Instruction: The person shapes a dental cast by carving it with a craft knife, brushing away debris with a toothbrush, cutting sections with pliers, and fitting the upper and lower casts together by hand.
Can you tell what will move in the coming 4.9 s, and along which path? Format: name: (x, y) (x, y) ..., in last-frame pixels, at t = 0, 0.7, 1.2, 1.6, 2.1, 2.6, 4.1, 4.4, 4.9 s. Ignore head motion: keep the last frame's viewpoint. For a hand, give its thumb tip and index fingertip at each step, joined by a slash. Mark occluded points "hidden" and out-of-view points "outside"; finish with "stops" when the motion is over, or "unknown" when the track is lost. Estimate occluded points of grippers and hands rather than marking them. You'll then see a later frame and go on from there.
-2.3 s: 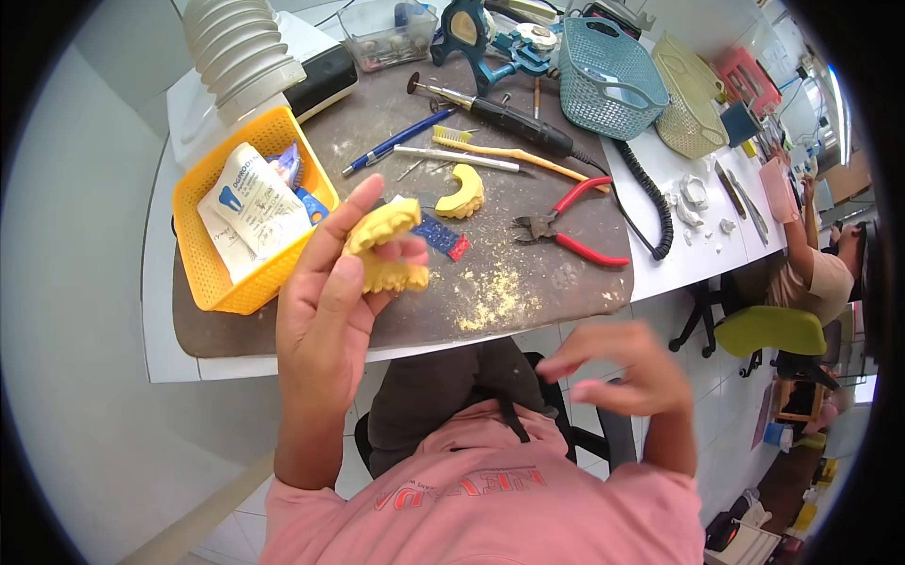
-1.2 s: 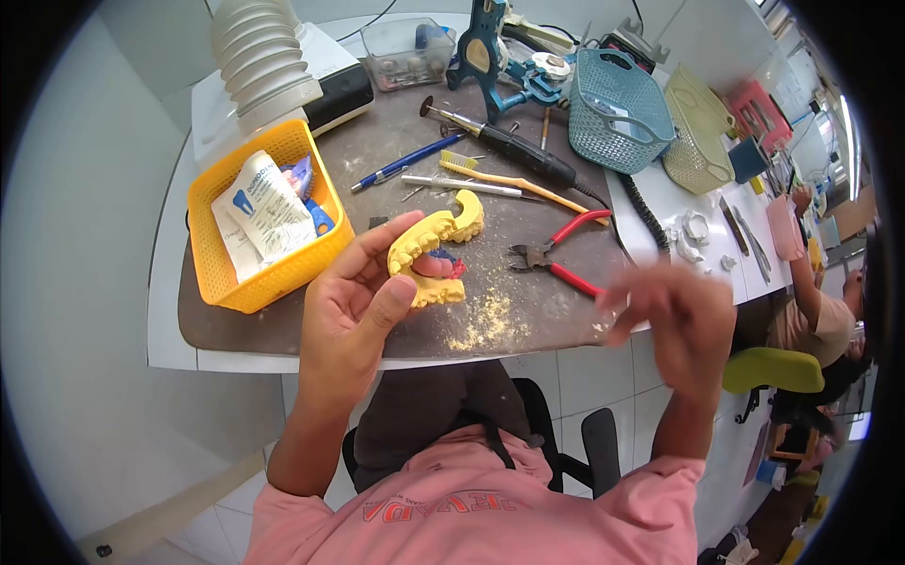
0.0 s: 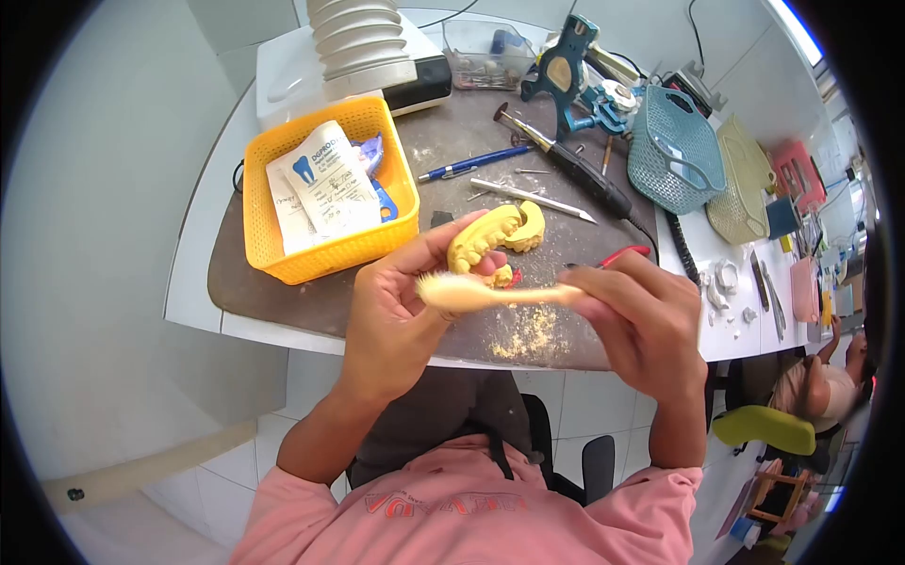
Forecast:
larger yellow dental cast: (477, 247) (468, 237) (461, 239) (476, 253) (470, 262) (461, 261) (550, 170) (549, 178) (551, 186)
smaller yellow dental cast: (527, 227) (527, 227) (527, 227) (527, 227) (527, 227) (527, 227) (578, 173) (573, 181) (574, 187)
yellow toothbrush: (509, 294) (562, 219) (619, 247) (617, 278) (610, 226) (570, 186) hidden hidden (611, 198)
left hand: (482, 282)/(480, 216) (434, 236)/(470, 203) (442, 260)/(448, 198) (460, 265)/(458, 195) (413, 248)/(458, 212) (411, 257)/(445, 205) (564, 205)/(547, 138) (562, 204)/(548, 138) (561, 196)/(541, 137)
right hand: (589, 289)/(590, 275) (610, 244)/(608, 227) (641, 297)/(638, 273) (641, 332)/(636, 299) (657, 270)/(652, 245) (589, 226)/(566, 201) (586, 201)/(579, 137) (573, 212)/(570, 144) (572, 229)/(574, 147)

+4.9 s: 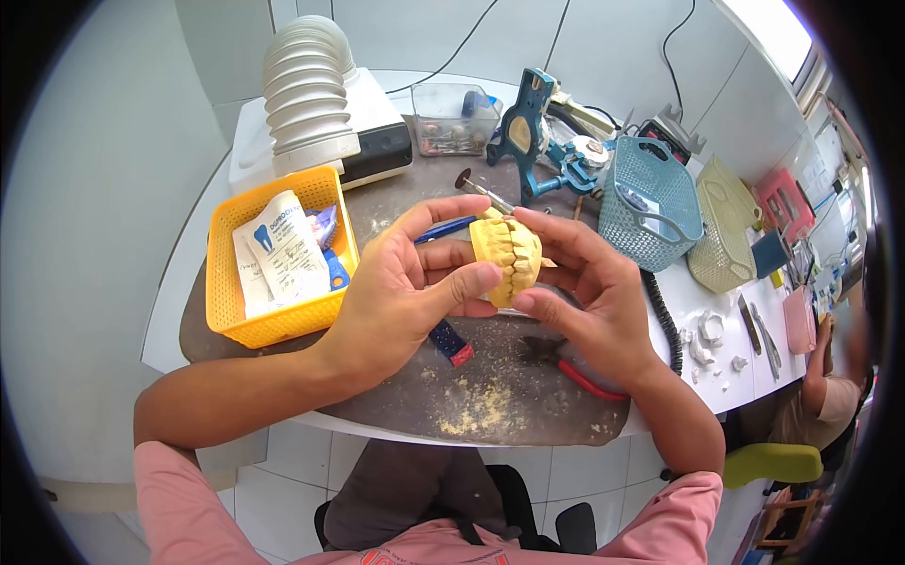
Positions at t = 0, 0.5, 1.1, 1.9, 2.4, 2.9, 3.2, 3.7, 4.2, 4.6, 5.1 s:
left hand: (495, 270)/(485, 205) (498, 268)/(489, 219) (496, 265)/(492, 218) (505, 296)/(485, 205) (501, 288)/(479, 193) (507, 288)/(477, 195) (504, 287)/(478, 200) (502, 279)/(487, 215) (499, 271)/(487, 224) (502, 278)/(489, 217) (497, 271)/(489, 219)
right hand: (515, 303)/(519, 213) (513, 302)/(521, 222) (517, 300)/(523, 225) (528, 299)/(529, 224) (530, 292)/(532, 225) (533, 297)/(533, 233) (532, 290)/(534, 227) (536, 288)/(536, 226) (528, 301)/(528, 233) (524, 306)/(527, 214) (532, 293)/(527, 223)

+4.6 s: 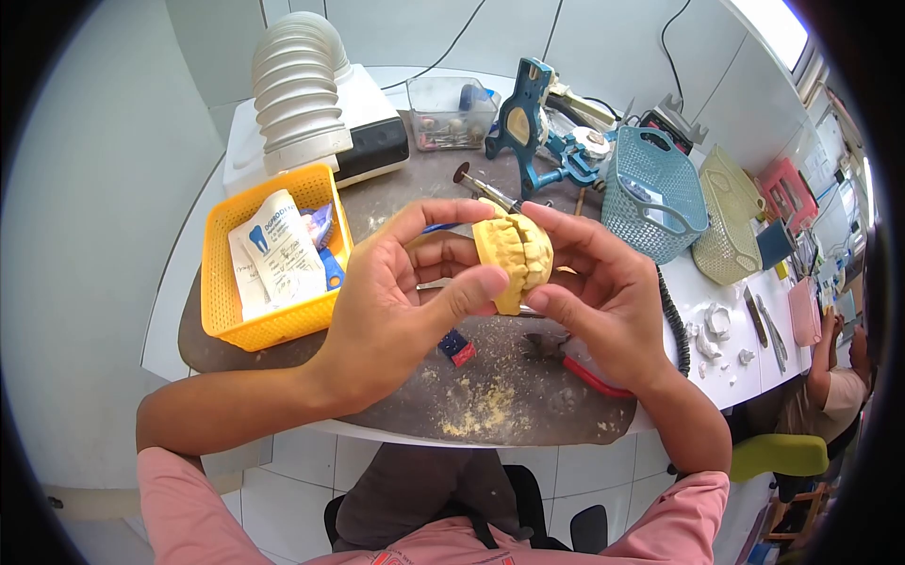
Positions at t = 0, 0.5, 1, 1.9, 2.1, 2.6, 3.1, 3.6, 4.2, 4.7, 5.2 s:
larger yellow dental cast: (499, 260) (500, 265) (501, 266) (493, 242) (494, 241) (490, 239) (490, 243) (489, 249) (489, 265) (478, 263) (471, 253)
smaller yellow dental cast: (536, 251) (537, 256) (538, 256) (531, 248) (532, 247) (527, 252) (528, 256) (527, 257) (523, 260) (541, 273) (529, 274)
left hand: (502, 274)/(487, 211) (497, 266)/(488, 213) (499, 266)/(491, 216) (506, 290)/(472, 195) (506, 296)/(471, 194) (503, 284)/(471, 186) (505, 292)/(471, 191) (501, 282)/(467, 200) (491, 272)/(483, 228) (491, 287)/(464, 220) (476, 265)/(460, 210)
right hand: (526, 302)/(527, 207) (534, 289)/(528, 216) (533, 289)/(531, 216) (535, 286)/(532, 219) (537, 276)/(534, 218) (534, 281)/(530, 229) (541, 285)/(531, 236) (540, 286)/(529, 240) (528, 291)/(522, 243) (548, 298)/(543, 251) (535, 318)/(541, 252)

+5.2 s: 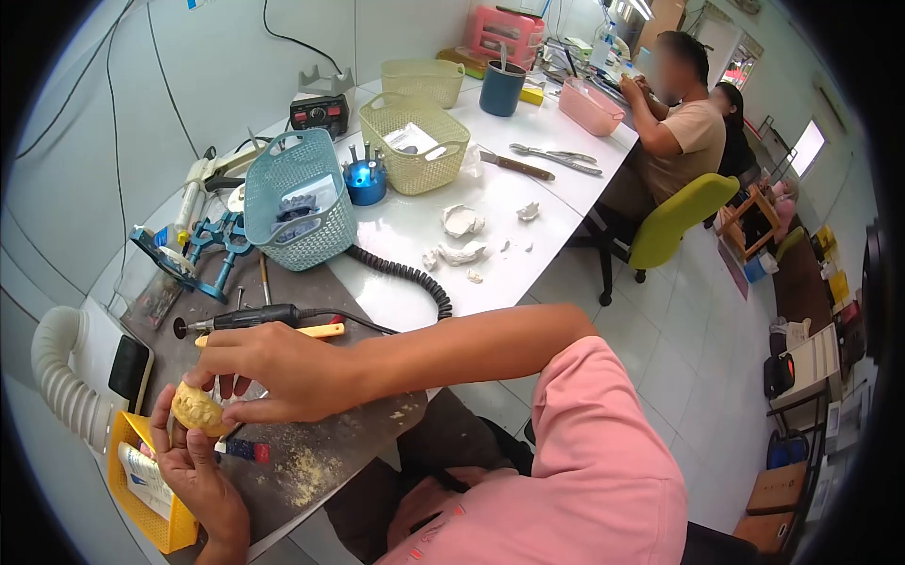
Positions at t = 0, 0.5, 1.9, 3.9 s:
larger yellow dental cast: (191, 411) (200, 409) (210, 419) (205, 395)
smaller yellow dental cast: (206, 408) (190, 388) (199, 403) hidden
left hand: (188, 425)/(172, 386) (192, 422)/(178, 389) (231, 437)/(179, 392) unknown
right hand: (236, 425)/(203, 388) (231, 428)/(185, 385) (234, 415)/(186, 375) (231, 398)/(191, 398)

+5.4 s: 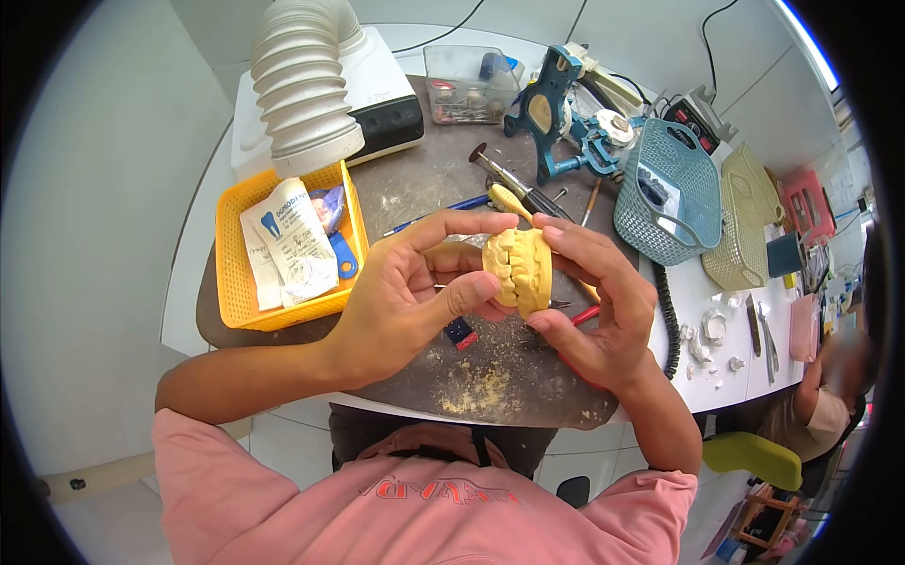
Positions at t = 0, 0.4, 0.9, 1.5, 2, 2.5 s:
larger yellow dental cast: (533, 271) (532, 275) (530, 276) (554, 269) (655, 224) (469, 437)
smaller yellow dental cast: (498, 263) (496, 265) (493, 263) (493, 259) (495, 327) (485, 345)
left hand: (497, 284)/(505, 217) (495, 288)/(494, 224) (495, 287)/(488, 223) (498, 288)/(493, 228) (492, 368)/(522, 313) (475, 450)/(470, 440)
right hand: (521, 317)/(549, 230) (523, 321)/(546, 226) (517, 332)/(542, 229) (536, 317)/(562, 212) (645, 266)/(669, 173) (467, 482)/(480, 385)

